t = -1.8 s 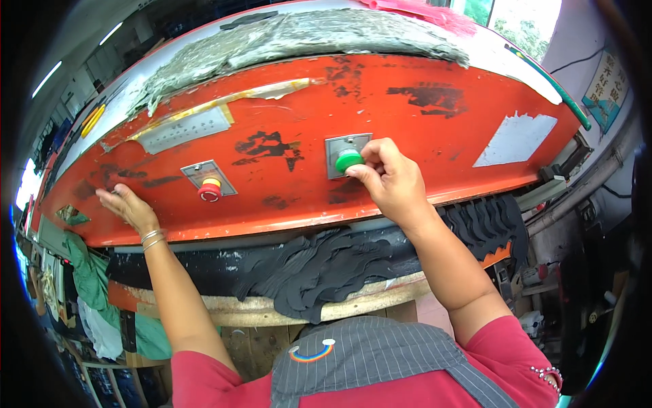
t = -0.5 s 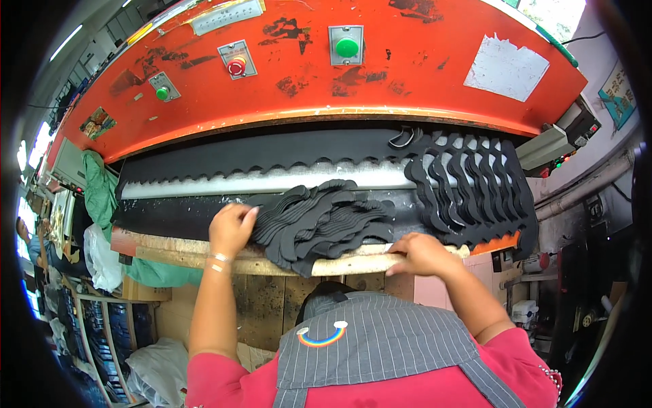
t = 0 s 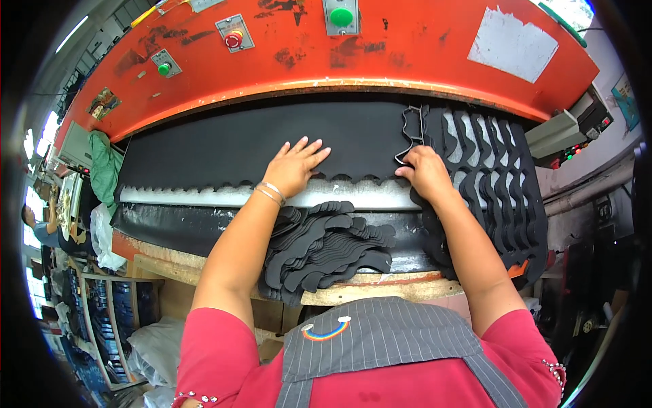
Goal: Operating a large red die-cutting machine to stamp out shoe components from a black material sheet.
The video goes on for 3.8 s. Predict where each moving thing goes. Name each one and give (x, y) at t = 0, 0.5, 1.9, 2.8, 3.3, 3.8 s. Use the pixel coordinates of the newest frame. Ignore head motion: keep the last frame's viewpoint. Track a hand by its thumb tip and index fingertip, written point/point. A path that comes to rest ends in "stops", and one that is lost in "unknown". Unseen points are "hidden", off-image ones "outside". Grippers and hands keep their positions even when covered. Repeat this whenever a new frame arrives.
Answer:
curved metal cutting die: (411, 135) (419, 116) (521, 178) (530, 152) stops
handful of black curved cut pieces: hidden hidden (415, 183) (340, 180) (312, 198) (307, 211)
small stack of black curved cut pieces: hidden hidden (443, 130) (426, 132) (419, 133) (417, 128)
left hand: (314, 173)/(326, 150) (320, 189)/(325, 154) (432, 173)/(420, 180) (285, 147)/(309, 136) (258, 163)/(282, 150) (260, 174)/(284, 162)
right hand: (399, 172)/(405, 161) (419, 120)/(426, 124) (461, 241)/(469, 243) (419, 117)/(422, 116) (416, 124)/(421, 126) (419, 125)/(422, 124)

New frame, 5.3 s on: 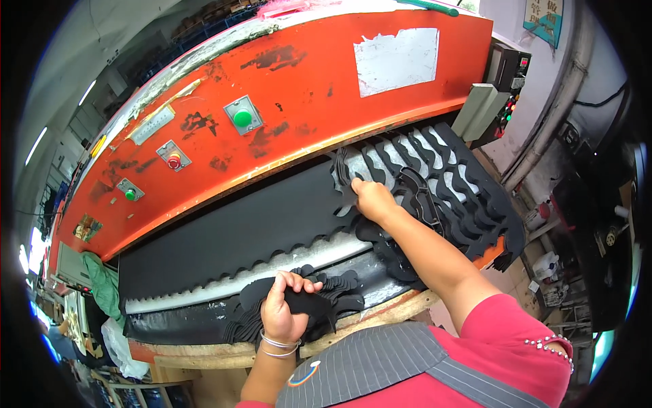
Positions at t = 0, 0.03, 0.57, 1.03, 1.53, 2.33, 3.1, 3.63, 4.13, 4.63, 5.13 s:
curved metal cutting die: (420, 198) (420, 198) (420, 198) (420, 198) (420, 198) (419, 193) (342, 271) (370, 281) (419, 236) (397, 228) (410, 234)
large pile of black cut pieces: (324, 302) (324, 302) (324, 302) (324, 302) (324, 302) (324, 302) (324, 302) (324, 302) (324, 302) (324, 302) (307, 308)
handful of black curved cut pieces: (297, 301) (297, 299) (308, 291) (307, 284) (312, 278) (279, 298) (294, 291) (353, 296) (226, 283) (251, 287) (263, 299)
small stack of black curved cut pieces: (343, 175) (344, 175) (336, 163) (354, 249) (323, 281) (279, 300) (294, 294) (348, 301) (225, 285) (251, 288) (260, 300)
left hand: (277, 275)/(290, 287) (276, 273)/(291, 286) (298, 264)/(311, 279) (287, 257)/(303, 262) (277, 254)/(288, 248) (242, 275)/(258, 280) (288, 278)/(304, 264) (375, 293)/(355, 259) (253, 267)/(232, 263) (259, 297)/(241, 282) (269, 312)/(254, 287)
right hand: (355, 188)/(360, 185) (359, 191)/(361, 187) (343, 174)/(346, 181) (350, 247)/(342, 262) (355, 317)/(355, 321) (422, 219)/(436, 192) (373, 305)/(367, 260) (378, 313)/(364, 306) (393, 266)/(385, 259) (424, 246)/(423, 230) (352, 309)/(335, 267)

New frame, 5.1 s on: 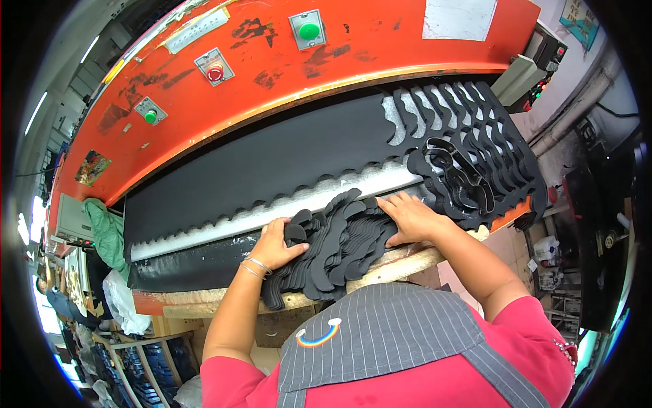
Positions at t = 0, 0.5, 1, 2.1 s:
large pile of black cut pieces: (341, 243) (327, 245) (333, 248) (415, 274)
handful of black curved cut pieces: (296, 233) (315, 209) (315, 220) (339, 199)
small stack of black curved cut pieces: (296, 233) (315, 209) (315, 220) (339, 199)
left hand: (304, 247)/(286, 219) (324, 217)/(309, 203) (307, 222)/(311, 211) (359, 240)/(350, 208)
right hand: (392, 245)/(378, 200) (378, 236)/(373, 198) (352, 240)/(387, 225) (357, 261)/(378, 177)

